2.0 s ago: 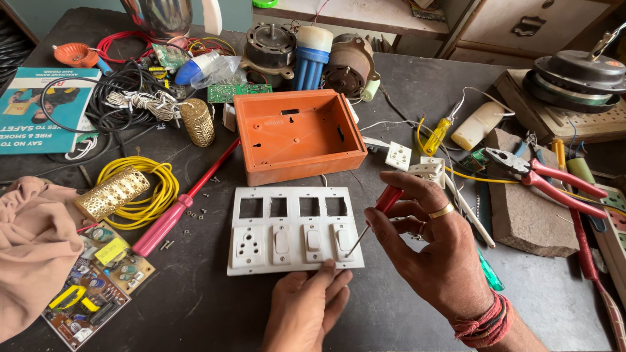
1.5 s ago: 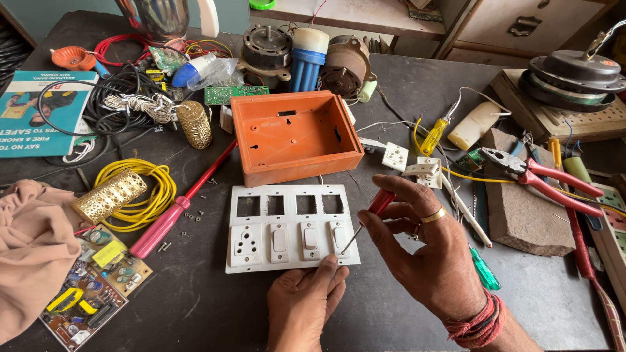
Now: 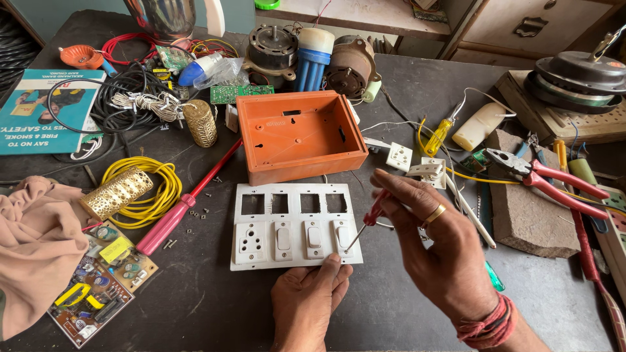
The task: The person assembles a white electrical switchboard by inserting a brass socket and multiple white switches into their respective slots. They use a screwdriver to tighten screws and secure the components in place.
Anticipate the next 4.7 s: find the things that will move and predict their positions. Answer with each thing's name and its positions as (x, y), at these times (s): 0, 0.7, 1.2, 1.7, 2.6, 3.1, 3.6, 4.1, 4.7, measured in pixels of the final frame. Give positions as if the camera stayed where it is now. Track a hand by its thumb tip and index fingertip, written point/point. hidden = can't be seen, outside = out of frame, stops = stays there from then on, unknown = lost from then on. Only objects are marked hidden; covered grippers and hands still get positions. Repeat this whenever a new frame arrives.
small red-handled screwdriver: (371, 218) (369, 226) (370, 231) (371, 225) (369, 222) (369, 224) (374, 224) (362, 225) (374, 222)
right hand: (385, 212)/(378, 172) (375, 212)/(374, 174) (372, 217)/(372, 178) (375, 213)/(375, 175) (380, 207)/(376, 167) (377, 211)/(370, 171) (378, 208)/(379, 171) (370, 226)/(366, 173) (374, 218)/(380, 171)

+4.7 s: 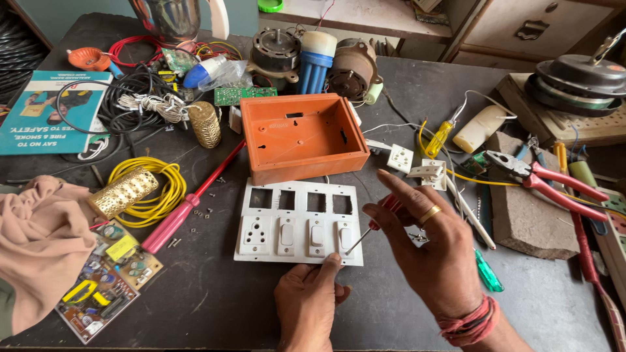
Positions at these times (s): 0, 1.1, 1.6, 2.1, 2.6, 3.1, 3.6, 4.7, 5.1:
white switchboard plate: (299, 222) (305, 219) (299, 220) (310, 219) (315, 219) (378, 181) (338, 216) (361, 202) (366, 225)
small red-handled screwdriver: (376, 223) (397, 221) (266, 211) (408, 233) (406, 230) (448, 240) (353, 280) (464, 198) (465, 209)
left hand: (336, 255)/(340, 266) (345, 238)/(351, 252) (347, 257)/(349, 237) (348, 244)/(357, 249) (353, 246)/(363, 244) (356, 227)/(336, 202) (286, 225)/(310, 236) (295, 217)/(303, 217) (308, 217)/(310, 216)
right hand: (376, 219)/(381, 172) (378, 230)/(384, 221) (259, 220)/(259, 213) (381, 231)/(388, 221) (368, 227)/(366, 231) (402, 225)/(410, 206) (324, 298)/(323, 253) (438, 181)/(442, 190) (424, 197)/(408, 209)

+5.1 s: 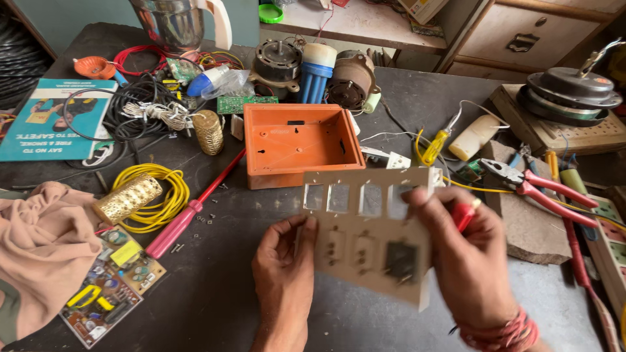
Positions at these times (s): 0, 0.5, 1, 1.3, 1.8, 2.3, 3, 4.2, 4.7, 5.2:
white switchboard plate: (366, 231) (310, 248) (290, 242) (287, 238) (291, 245) (291, 238) (289, 237) (292, 236) stops
small red-handled screwdriver: (462, 215) (402, 238) (412, 206) (398, 209) (402, 209) (396, 208) (392, 204) (396, 201) (397, 206) (394, 199)
left hand: (309, 223)/(311, 221) (329, 243)/(356, 237) (325, 245)/(343, 235) (320, 240)/(340, 235) (329, 244)/(345, 236) (325, 243)/(342, 239) (323, 237)/(341, 238) stops
right hand: (422, 204)/(407, 214) (419, 205)/(369, 204) (438, 189)/(449, 175) (419, 194)/(435, 181) (416, 193)/(437, 176) (415, 194)/(420, 160) (420, 189)/(423, 155) (417, 184)/(418, 159) (416, 186)/(426, 155) (411, 191)/(420, 152)

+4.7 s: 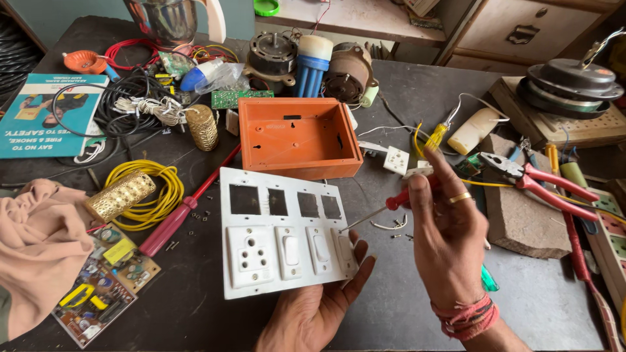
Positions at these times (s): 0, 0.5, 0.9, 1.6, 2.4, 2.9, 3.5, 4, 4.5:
white switchboard plate: (290, 231) (292, 231) (304, 233) (350, 244) (354, 226) (360, 245) (338, 204) (331, 204) (332, 206)
small red-handled screwdriver: (396, 201) (393, 194) (404, 201) (436, 222) stops
left hand: (321, 236)/(340, 235) (322, 234)/(339, 233) (328, 239)/(344, 236) (308, 225)/(303, 217) (293, 228)/(301, 213) (327, 218)/(327, 203) (275, 223)/(300, 213) (305, 212)/(285, 223) (315, 217)/(282, 227)
right hand: (416, 181)/(426, 148) (410, 185)/(419, 146) (423, 177)/(431, 156) (445, 210)/(452, 202) (398, 212)/(413, 196) (427, 193)/(379, 201) (411, 195)/(402, 174) (380, 212)/(394, 164) (360, 232)/(396, 172)

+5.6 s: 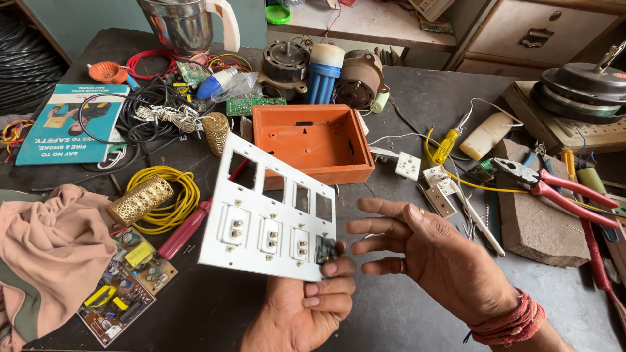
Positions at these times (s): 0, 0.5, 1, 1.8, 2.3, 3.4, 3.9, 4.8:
white switchboard plate: (274, 213) (349, 219) (351, 247) (351, 248) (357, 253) (358, 254) (358, 254) (372, 255)
white holder with brass socket: (439, 180) (439, 180) (439, 180) (439, 180) (442, 180) (410, 206) (351, 229) (338, 229)
left hand: (317, 236)/(337, 252) (314, 209)/(296, 230) (321, 250)/(292, 273) (279, 237)/(262, 226) (303, 255)/(291, 253) (327, 214)/(333, 209) (341, 237)/(343, 232) (318, 249)/(308, 229)
right hand: (417, 208)/(363, 206) (437, 182)/(395, 194) (396, 237)/(401, 210) (465, 204)/(459, 186) (435, 188)/(446, 172) (449, 198)/(416, 199) (374, 236)/(358, 223) (356, 237)/(348, 227)

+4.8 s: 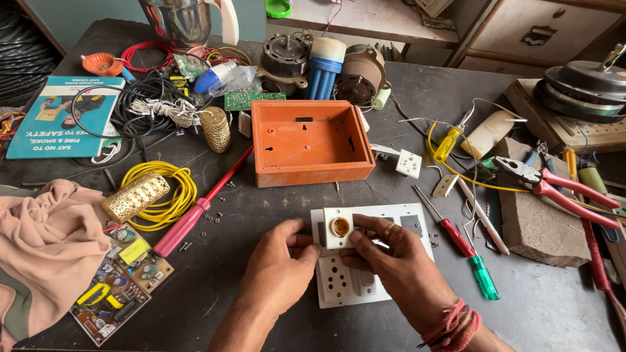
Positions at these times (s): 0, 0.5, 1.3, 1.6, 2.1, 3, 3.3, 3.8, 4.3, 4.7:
white switchboard plate: (372, 254) (372, 254) (363, 251) (362, 251) (362, 251) (356, 246) (354, 246) (366, 250) stops
white holder with brass socket: (338, 228) (331, 232) (323, 235) (320, 236) (318, 235) (310, 231) (311, 230) (326, 233) stops
left hand: (316, 247)/(306, 227) (328, 231)/(316, 235) (314, 240)/(308, 234) (310, 238)/(303, 232) (310, 237)/(302, 228) (303, 235)/(294, 223) (304, 235)/(295, 223) (318, 237)/(312, 226) (317, 236)/(314, 229) (324, 238)/(315, 230)
right hand: (355, 235)/(347, 225) (343, 245)/(347, 227) (336, 256)/(329, 218) (338, 260)/(331, 225) (334, 256)/(329, 222) (429, 246)/(435, 237) (425, 241)/(432, 239) (361, 255)/(344, 231) (356, 256)/(341, 230) (357, 257)/(341, 235)

